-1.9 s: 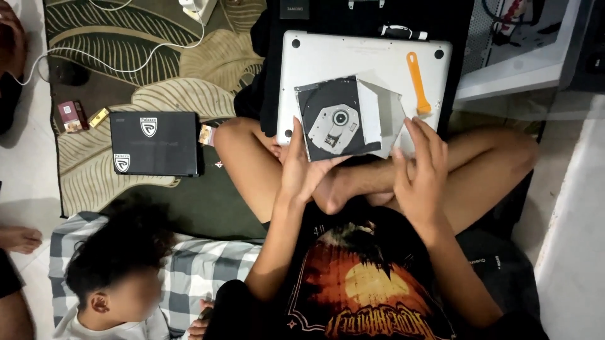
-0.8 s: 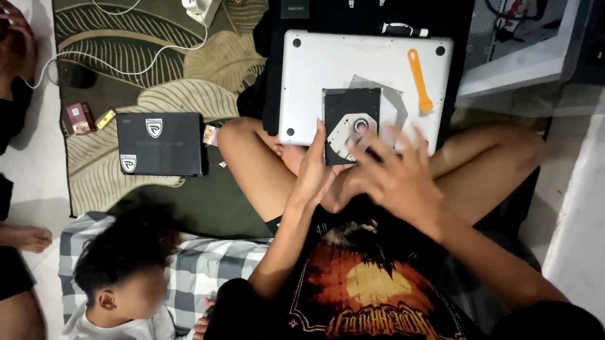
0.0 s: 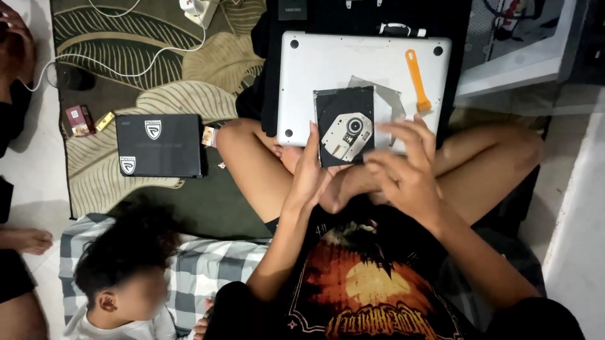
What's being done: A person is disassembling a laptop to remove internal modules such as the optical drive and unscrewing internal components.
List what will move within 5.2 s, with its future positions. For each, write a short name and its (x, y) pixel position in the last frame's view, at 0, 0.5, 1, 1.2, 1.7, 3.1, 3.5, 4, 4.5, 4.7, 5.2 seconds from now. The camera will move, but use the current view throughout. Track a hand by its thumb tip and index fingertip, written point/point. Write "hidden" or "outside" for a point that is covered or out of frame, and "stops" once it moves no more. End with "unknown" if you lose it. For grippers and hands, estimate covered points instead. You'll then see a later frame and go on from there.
right hand: (364, 162)/(367, 155) (348, 174)/(346, 141) (353, 164)/(346, 139) (349, 168)/(344, 143) (350, 168)/(344, 144) (352, 164)/(346, 137) (340, 176)/(334, 148) (342, 178)/(338, 148) (340, 176)/(337, 148) (347, 162)/(341, 134) (346, 164)/(340, 137)

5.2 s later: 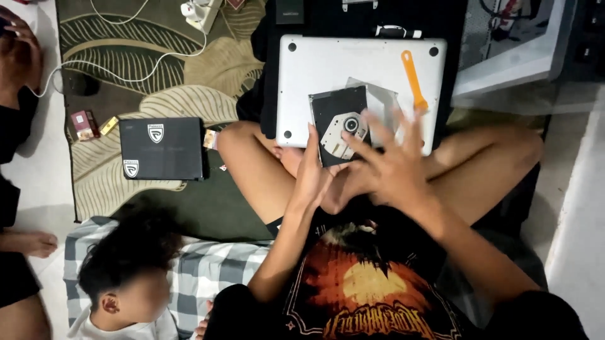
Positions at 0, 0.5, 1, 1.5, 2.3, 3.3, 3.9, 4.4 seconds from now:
right hand: (346, 163)/(340, 136) (346, 162)/(340, 136) (353, 150)/(360, 122) (354, 161)/(354, 147) (339, 179)/(333, 151) (346, 185)/(338, 155) (343, 182)/(333, 154) (347, 167)/(338, 142)

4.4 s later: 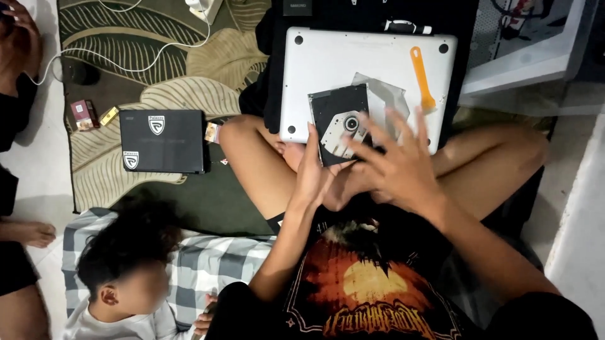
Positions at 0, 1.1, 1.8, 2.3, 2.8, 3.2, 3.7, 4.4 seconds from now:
slim optical drive: (340, 124) (302, 138) (304, 140) (323, 144) (345, 138) (375, 141) stops
grey metal drive cover plate: (383, 100) (383, 100) (385, 127) (404, 135) (412, 149) (386, 152) (384, 151) (384, 146)
left hand: (310, 124)/(334, 121) (307, 155)/(281, 133) (313, 149)/(300, 137) (279, 135)/(292, 130) (300, 125)/(322, 123) (341, 149)/(354, 131) (336, 155)/(353, 130) (322, 156)/(355, 123)
right hand: (350, 165)/(342, 139) (383, 145)/(400, 118) (405, 161)/(422, 167) (426, 161)/(437, 153) (445, 170)/(464, 145) (418, 166)/(426, 141) stops

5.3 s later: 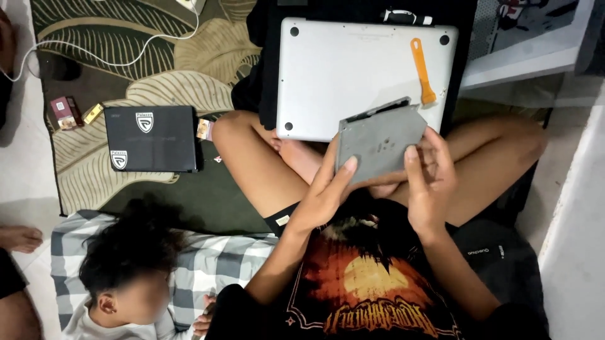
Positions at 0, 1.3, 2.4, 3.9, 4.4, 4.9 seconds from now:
slim optical drive: (378, 140) (384, 170) (385, 167) (416, 163) (411, 166) (397, 186)
grey metal drive cover plate: (380, 144) (386, 176) (385, 170) hidden hidden hidden
left hand: (350, 161)/(345, 121) (348, 187)/(358, 156) (382, 184)/(375, 165) (397, 199)/(396, 168) (395, 195)/(395, 168) (356, 185)/(358, 176)
right hand: (410, 153)/(424, 130) (417, 168)/(410, 168) (392, 173)/(388, 163) (384, 171)/(383, 167) (388, 175)/(387, 166) (400, 202)/(417, 177)

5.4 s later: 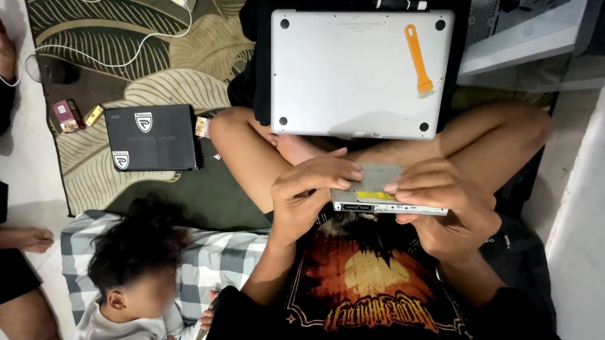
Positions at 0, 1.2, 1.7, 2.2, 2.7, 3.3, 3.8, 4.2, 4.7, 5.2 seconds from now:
slim optical drive: (389, 191) (344, 148) (353, 163) (318, 146) (346, 126) (348, 102) stops
grey metal drive cover plate: hidden (344, 148) (352, 164) (318, 146) (345, 127) (348, 101) stops
black and white screwdriver: (401, 4) (401, 4) (401, 4) (401, 4) (401, 4) (401, 4) (395, 5) (394, 5) (405, 92) (457, 119)
small orange brush: (418, 59) (418, 59) (418, 59) (418, 59) (418, 59) (414, 42) (415, 33) (415, 38) stops
left hand: (342, 188)/(346, 186) (337, 140)/(331, 138) (352, 136)/(337, 118) (296, 128)/(289, 120) (337, 150)/(334, 152) (346, 137)/(355, 164) (312, 89)/(317, 99) outside outside (335, 66)/(350, 64)
right hand: (390, 203)/(405, 195) (382, 152)/(386, 146) (397, 120)/(399, 70) (368, 139)/(366, 118) (374, 133)/(385, 106) (403, 81)/(402, 70) (429, 21)/outside (400, 14)/(403, 5) (400, 113)/(414, 91) (431, 134)/(531, 82)

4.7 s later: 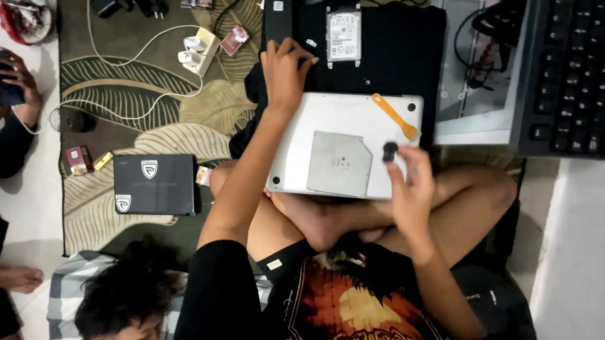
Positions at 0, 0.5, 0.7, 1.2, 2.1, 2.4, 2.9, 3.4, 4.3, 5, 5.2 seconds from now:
slim optical drive: (340, 164) (340, 164) (340, 164) (340, 164) (340, 164) (340, 164) (340, 164) (346, 155) stops
grey metal drive cover plate: (340, 164) (340, 164) (340, 164) (340, 164) (340, 164) (340, 164) (340, 164) (346, 155) stops
black and white screwdriver: (390, 152) (433, 177) (480, 215) (460, 252) (450, 244) (436, 247) (476, 189) (406, 120) (387, 121) (381, 123) (385, 121)
tiny screw: hidden hidden hidden (373, 201) (366, 198) (368, 194) (389, 194) (373, 126) (366, 132) hidden hidden
left hand: (311, 59)/(310, 59) (333, 127)/(344, 126) (358, 173)/(364, 171) (364, 196)/(369, 196) (361, 196)/(367, 195) (366, 195)/(370, 190) (334, 184)/(350, 159) (353, 142)/(320, 121) stops
right hand: (387, 167)/(398, 150) (414, 186)/(488, 150) (447, 188)/(564, 221) (440, 236)/(494, 209) (543, 275)/(410, 216) (451, 265)/(413, 206) (438, 197)/(537, 225) (393, 123)/(441, 109) (380, 129)/(410, 113) (379, 133)/(396, 117) (369, 130)/(400, 111)

